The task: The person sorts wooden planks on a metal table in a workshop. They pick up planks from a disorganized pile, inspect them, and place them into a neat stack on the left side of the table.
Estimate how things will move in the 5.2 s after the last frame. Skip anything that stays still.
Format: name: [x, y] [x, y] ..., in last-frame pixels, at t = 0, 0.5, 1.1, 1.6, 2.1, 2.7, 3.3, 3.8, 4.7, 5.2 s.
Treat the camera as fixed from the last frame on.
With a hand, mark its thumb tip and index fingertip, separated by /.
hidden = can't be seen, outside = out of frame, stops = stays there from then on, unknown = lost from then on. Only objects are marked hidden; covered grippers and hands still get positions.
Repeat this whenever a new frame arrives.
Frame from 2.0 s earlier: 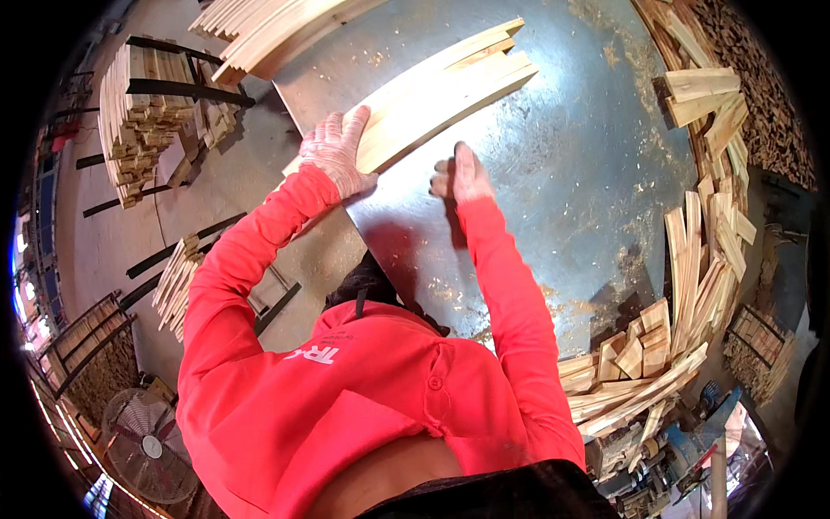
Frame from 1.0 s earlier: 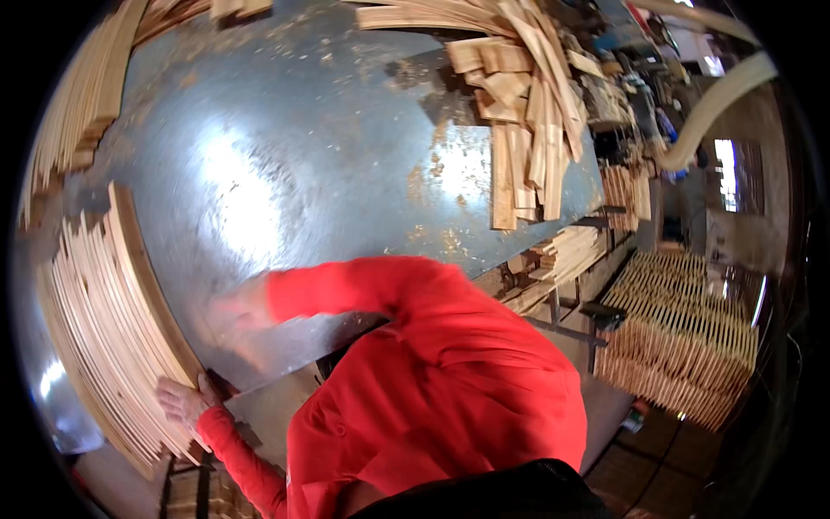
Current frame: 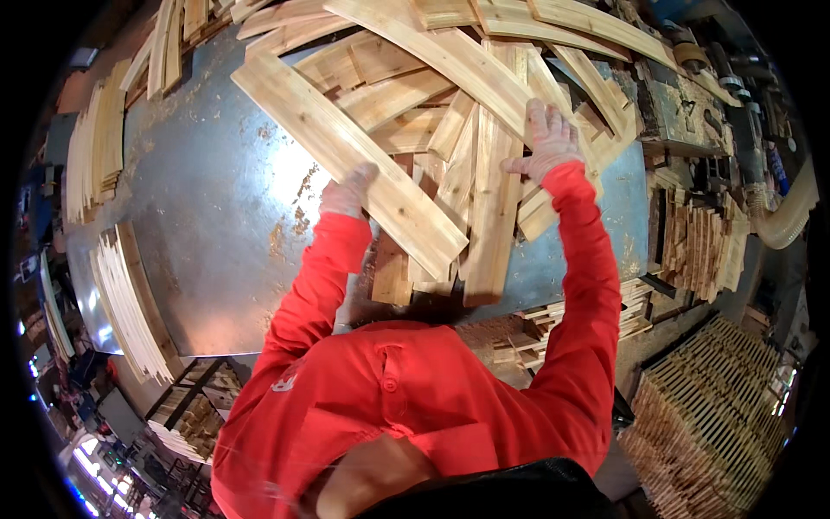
bundle of pale wooden planks: [348, 162] [387, 182] [350, 188] [302, 238] [272, 233] [268, 243] [213, 304] [211, 278] [205, 240] [205, 239]
long pale wooden plank: hidden hidden [377, 8] [285, 46] [247, 205] [261, 242] hidden hidden hidden hidden
pair of long wooden planks: hidden hidden hidden hidden [283, 57] [249, 87] [221, 222] [213, 254] [233, 231] [155, 148]
left hand: [368, 166]/[364, 161] [393, 189]/[393, 180] [362, 216]/[374, 218] [288, 247]/[297, 237] [254, 244]/[270, 227] [250, 242]/[256, 229] [183, 247]/[171, 243] [228, 276]/[194, 268] [238, 275]/[198, 270] [243, 288]/[205, 278]
right hand: [510, 153]/[535, 106] [468, 206]/[522, 168] [484, 65]/outside [298, 94]/[287, 49] [246, 219]/[226, 170] [310, 85]/[308, 54] [243, 205]/[246, 195] [207, 215]/[241, 218] [260, 249]/[264, 227] [197, 131]/[198, 110]

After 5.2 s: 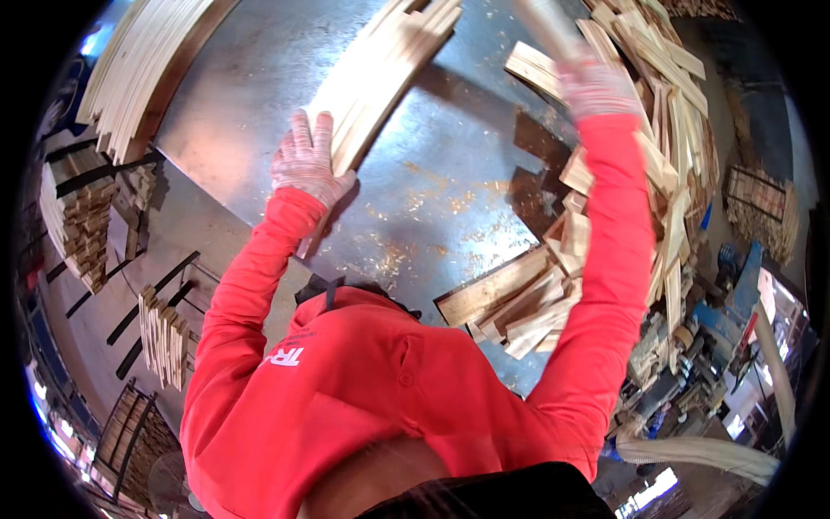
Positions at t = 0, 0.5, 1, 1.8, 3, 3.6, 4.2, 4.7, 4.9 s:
bundle of pale wooden planks: [370, 88] [376, 101] [318, 112] [252, 23] [215, 42] [200, 71] [194, 88] stops
knotty pale wooden plank: hidden hidden hidden hidden [198, 32] [188, 58] [181, 49] [73, 136] [45, 236]
left hand: [341, 175]/[316, 117] [359, 193]/[326, 128] [265, 131]/[297, 116] [210, 115]/[189, 68] [173, 67]/[178, 64] [136, 164]/[151, 159] [142, 143]/[152, 138] [87, 213]/[91, 202] [59, 253]/[62, 252]
right hand: [542, 58]/[558, 47] [392, 109]/[403, 111] [351, 133]/[338, 131] [334, 85]/[342, 52] [183, 100]/[224, 68] outside outside unknown

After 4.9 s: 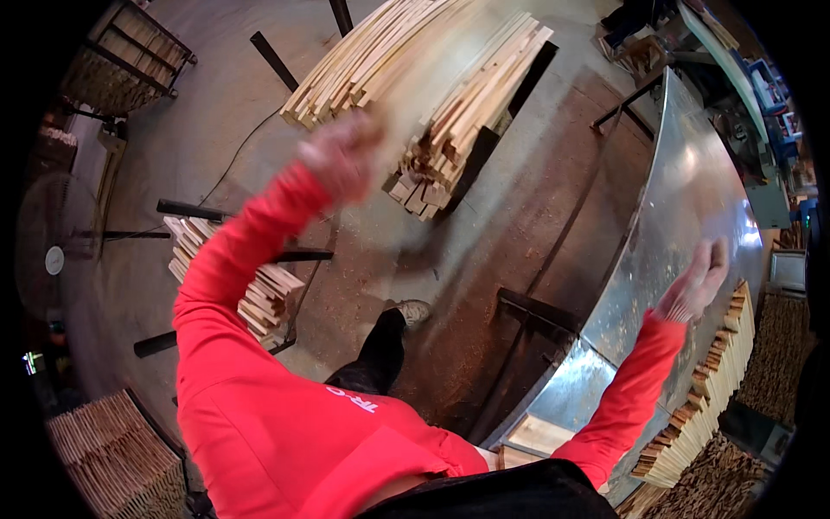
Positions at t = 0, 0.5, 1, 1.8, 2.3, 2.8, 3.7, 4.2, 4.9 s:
bundle of pale wooden planks: [532, 441] [532, 441] [542, 458] [580, 448] [577, 435] stops
wide tan wooden plank: outside outside outside [482, 518] outside outside outside outside outside
left hand: [372, 146]/[371, 148] [376, 46]/[376, 34] [546, 419]/[576, 398] [529, 448]/[574, 444] outside outside outside outside outside
right hand: [704, 247]/[705, 243] [549, 510]/[559, 515] [508, 471]/[489, 473] [481, 498]/outside outside outside outside outside outside

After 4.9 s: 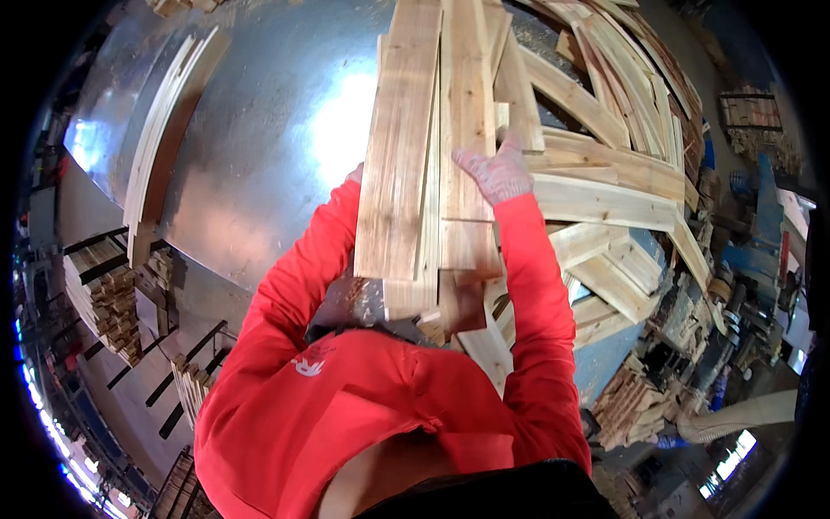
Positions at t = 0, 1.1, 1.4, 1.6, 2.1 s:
wide tan wooden plank: [405, 175] [279, 192] [278, 194] [268, 184] [245, 152]
loose bunch of wide wooden planks: [469, 123] [329, 150] [302, 134] [308, 120] [305, 107]
thin pale wooden plank: hidden hidden hidden [326, 106] [346, 118]
left hand: [397, 156]/[405, 160] [262, 164]/[284, 166] [273, 173]/[286, 165] [280, 168]/[290, 155] [251, 123]/[254, 104]
right hand: [454, 153]/[507, 127] [287, 194]/[306, 166] [293, 155]/[327, 108] [301, 151]/[345, 104] [320, 174]/[375, 146]

